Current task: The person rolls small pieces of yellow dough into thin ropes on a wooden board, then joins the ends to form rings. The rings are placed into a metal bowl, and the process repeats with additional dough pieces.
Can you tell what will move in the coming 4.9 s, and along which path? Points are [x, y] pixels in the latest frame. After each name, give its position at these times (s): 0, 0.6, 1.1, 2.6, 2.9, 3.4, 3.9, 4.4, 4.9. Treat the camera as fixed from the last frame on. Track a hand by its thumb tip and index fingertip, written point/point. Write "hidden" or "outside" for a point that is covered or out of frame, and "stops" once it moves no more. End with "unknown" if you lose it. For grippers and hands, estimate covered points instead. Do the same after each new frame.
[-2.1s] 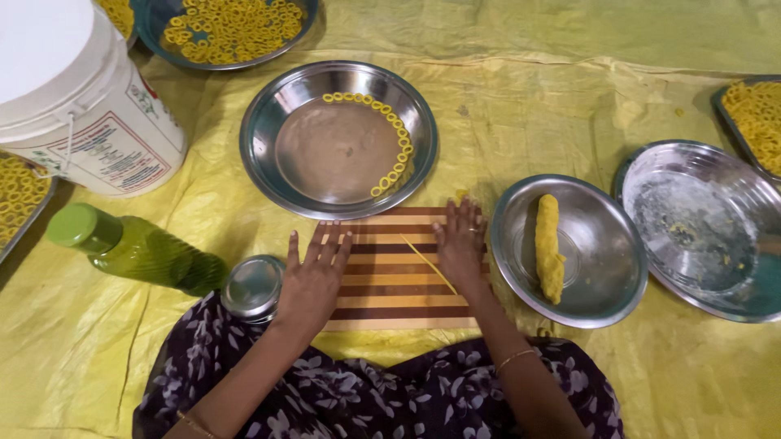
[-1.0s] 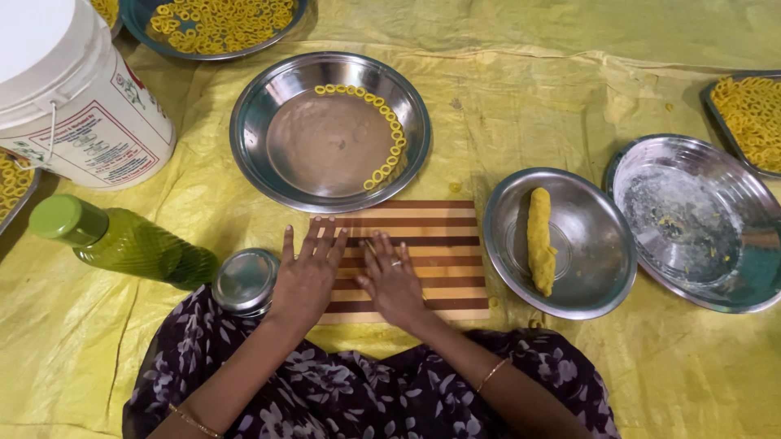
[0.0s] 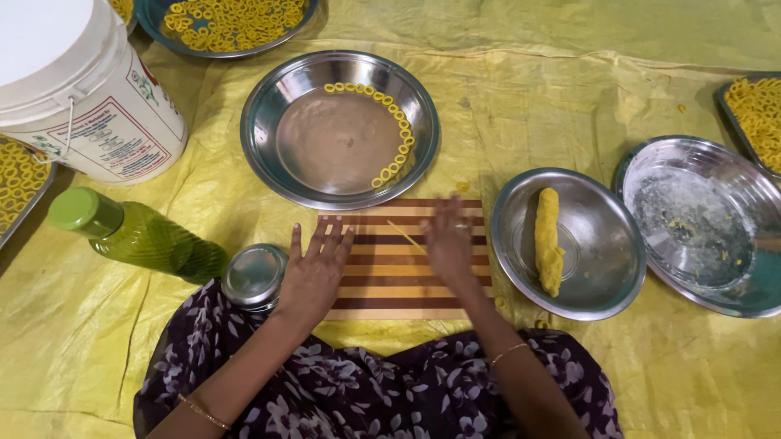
thin yellow dough rope: [409, 239] [417, 241] [404, 242] [379, 277] [375, 273] [381, 283] [383, 287] stops
left hand: [325, 272]/[347, 227] [327, 270]/[349, 227] [369, 279]/[365, 271] [370, 297]/[372, 297] [362, 280]/[361, 280] [367, 279]/[364, 273] [371, 287]/[370, 277] [366, 279]/[372, 273] [375, 286]/[364, 280]
right hand: [424, 219]/[442, 195] [440, 267]/[449, 254] [420, 270]/[420, 266] [388, 276]/[382, 267] [392, 278]/[388, 270] [378, 282]/[378, 276] [382, 277]/[381, 269] stops

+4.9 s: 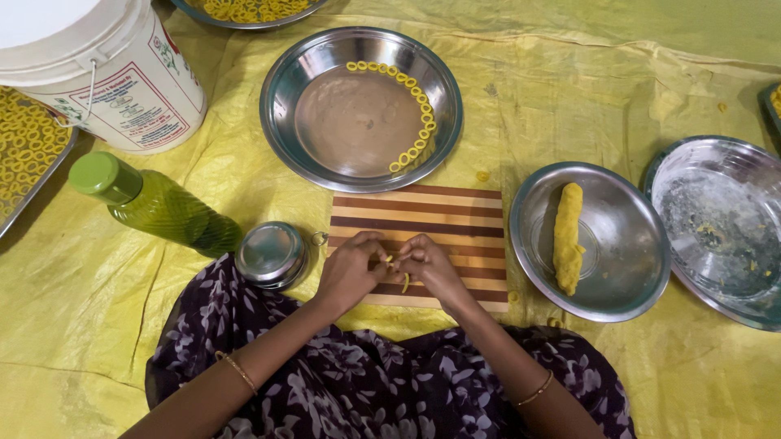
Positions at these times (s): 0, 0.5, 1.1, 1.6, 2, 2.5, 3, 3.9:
thin yellow dough rope: [403, 276] [432, 242] [432, 249] [433, 249] [433, 249] [438, 255] [443, 262] [443, 262]
small yellow dough ring: hidden [393, 259] [391, 260] [389, 254] [389, 254] [386, 253] [388, 263] [384, 162]
left hand: [390, 271]/[380, 264] [386, 258]/[390, 262] [390, 263]/[391, 262] [389, 258]/[391, 254] [385, 258]/[391, 256] [385, 254]/[386, 261] [379, 270]/[376, 267] [386, 296]/[383, 289]
right hand: [401, 261]/[401, 253] [439, 244]/[431, 236] [440, 251]/[433, 245] [438, 251]/[431, 246] [439, 252]/[431, 248] [422, 260]/[408, 249] [388, 276]/[380, 264] [396, 162]/[384, 160]

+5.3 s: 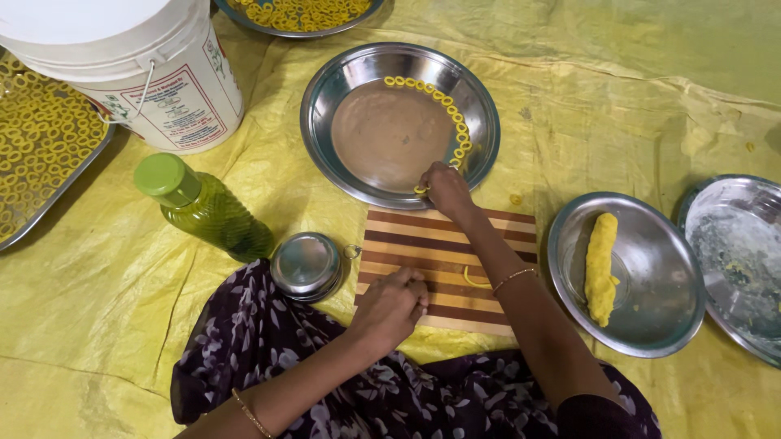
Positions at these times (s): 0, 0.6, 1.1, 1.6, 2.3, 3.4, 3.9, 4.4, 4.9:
thin yellow dough rope: [473, 283] [473, 283] [469, 282] [448, 299] [441, 290] [446, 293] [447, 294] [483, 276] hidden
left hand: [419, 308]/[420, 306] [421, 309]/[419, 307] [429, 303]/[428, 286] [430, 302]/[436, 296] [434, 312]/[430, 306] [436, 298]/[439, 287] [435, 299]/[440, 289] [427, 279]/[432, 277] [433, 290]/[430, 288]
right hand: [433, 190]/[425, 188] [499, 266]/[491, 254] [479, 288]/[481, 283] [466, 291]/[459, 283] [462, 294]/[456, 290] [455, 293]/[458, 287] [454, 295]/[458, 288] [485, 280]/[478, 267] [480, 284]/[481, 268]

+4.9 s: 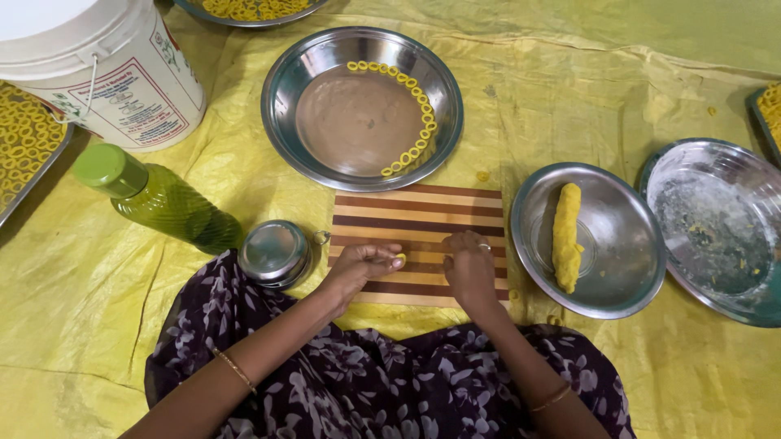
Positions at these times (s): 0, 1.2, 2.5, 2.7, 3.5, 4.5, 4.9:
small yellow dough ring: [400, 259] [367, 228] [386, 153] [387, 151] [408, 153] stops
wide steel bowl with an arc of dough rings: [362, 109] [362, 109] [362, 109] [362, 109] [369, 106] [373, 119] [340, 136]
left hand: [398, 267]/[397, 266] [351, 249]/[353, 241] [361, 175]/[370, 173] [360, 171]/[373, 160] [337, 194]/[337, 189] [367, 219]/[366, 209] [416, 315]/[416, 311]
right hand: [448, 259]/[448, 243] [428, 217]/[425, 207] [428, 197]/[420, 190] [429, 199]/[419, 192] [432, 197]/[423, 191] [528, 225]/[525, 215] [545, 270]/[555, 266]

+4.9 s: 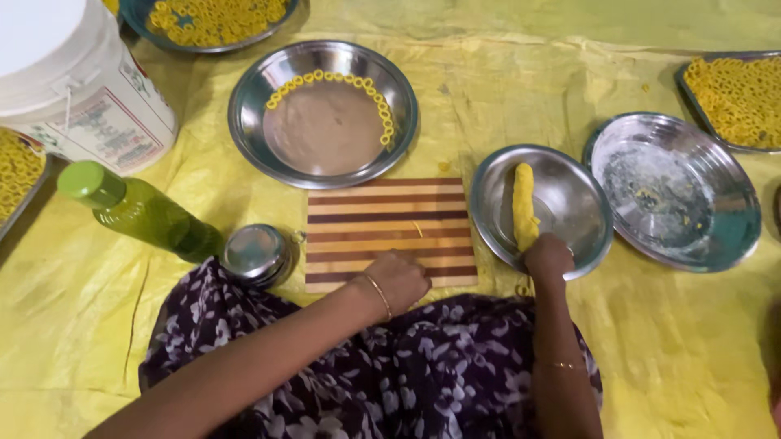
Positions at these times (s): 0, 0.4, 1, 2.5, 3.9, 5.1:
small piece of yellow dough: hidden hidden [484, 227] [448, 233] hidden hidden
left hand: [408, 289]/[408, 286] [389, 286]/[384, 276] [391, 298]/[386, 285] [396, 296]/[391, 283] [374, 238]/[379, 219] [368, 243]/[371, 226]
right hand: [533, 252]/[542, 249] [551, 245]/[556, 244] [485, 229]/[487, 216] [445, 231]/[444, 224] [387, 240]/[393, 206] [414, 208]/[433, 177]

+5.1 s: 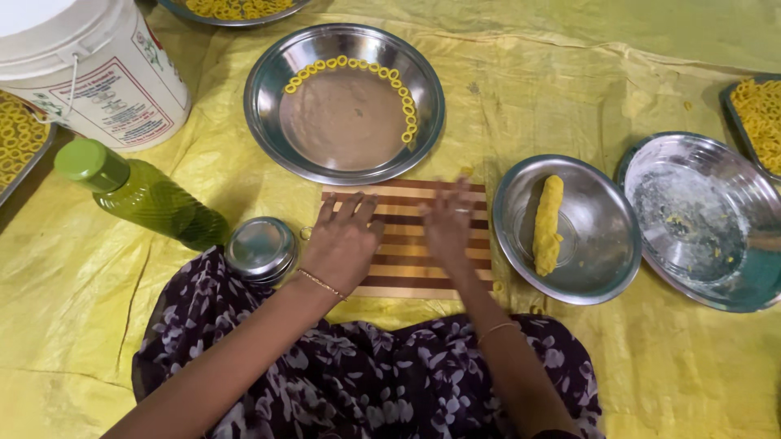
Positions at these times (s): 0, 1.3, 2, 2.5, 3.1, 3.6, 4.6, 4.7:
right hand: [415, 206]/[435, 174] [408, 213]/[423, 180] [418, 212]/[435, 179] [372, 259]/[376, 220] [398, 228]/[410, 193] [435, 205]/[451, 176] [394, 232]/[403, 199] [372, 259]/[375, 228]

